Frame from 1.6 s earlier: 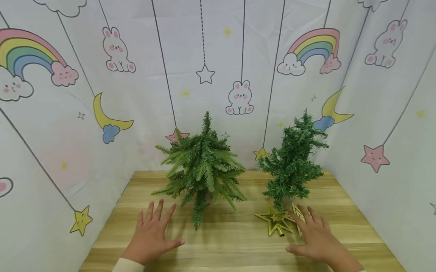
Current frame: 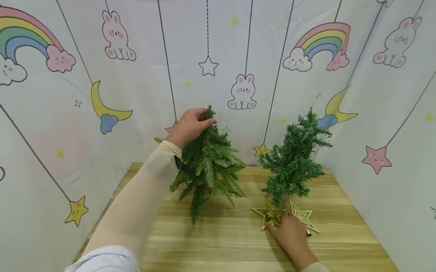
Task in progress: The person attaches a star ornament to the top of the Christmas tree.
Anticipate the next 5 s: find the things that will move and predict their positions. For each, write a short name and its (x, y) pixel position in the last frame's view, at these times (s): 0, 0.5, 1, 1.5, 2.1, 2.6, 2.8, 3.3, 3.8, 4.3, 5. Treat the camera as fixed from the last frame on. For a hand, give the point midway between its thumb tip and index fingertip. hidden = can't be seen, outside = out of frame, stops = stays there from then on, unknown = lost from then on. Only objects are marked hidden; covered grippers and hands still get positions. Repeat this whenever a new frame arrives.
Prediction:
gold star tree topper: (270, 215) (267, 216) (267, 222) (263, 218) (261, 186) (252, 104) (241, 90) (216, 90) (215, 97) stops
left hand: (212, 119) (207, 123) (206, 123) (206, 123) (206, 123) (207, 124) (208, 125) (209, 126) (212, 130) stops
right hand: (267, 218) (271, 214) (273, 217) (268, 222) (261, 198) (250, 117) (239, 101) (218, 101) (218, 108) stops

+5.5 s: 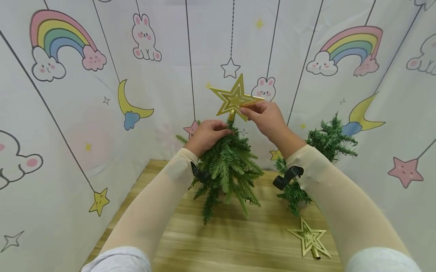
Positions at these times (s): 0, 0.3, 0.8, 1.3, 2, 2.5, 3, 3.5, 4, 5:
gold star tree topper: (309, 238) (309, 238) (309, 238) (309, 238) (310, 236) (311, 241) (319, 236) (339, 220) (386, 134) (343, 97)
left hand: (229, 132) (226, 131) (223, 127) (222, 127) (263, 124) (315, 122) (323, 127) (329, 130) stops
right hand: (237, 110) (247, 113) (283, 165) (317, 222) (311, 236) (312, 244) (318, 243) (336, 228) (372, 147) (337, 104)

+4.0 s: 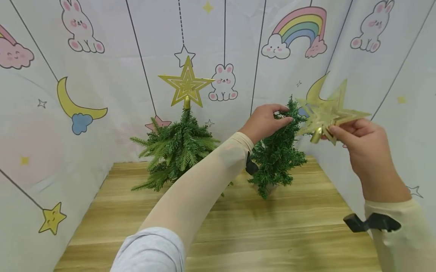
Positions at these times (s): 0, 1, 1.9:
gold star tree topper: (330, 113) (292, 80) (290, 82)
right hand: (322, 127) (291, 88) (291, 94)

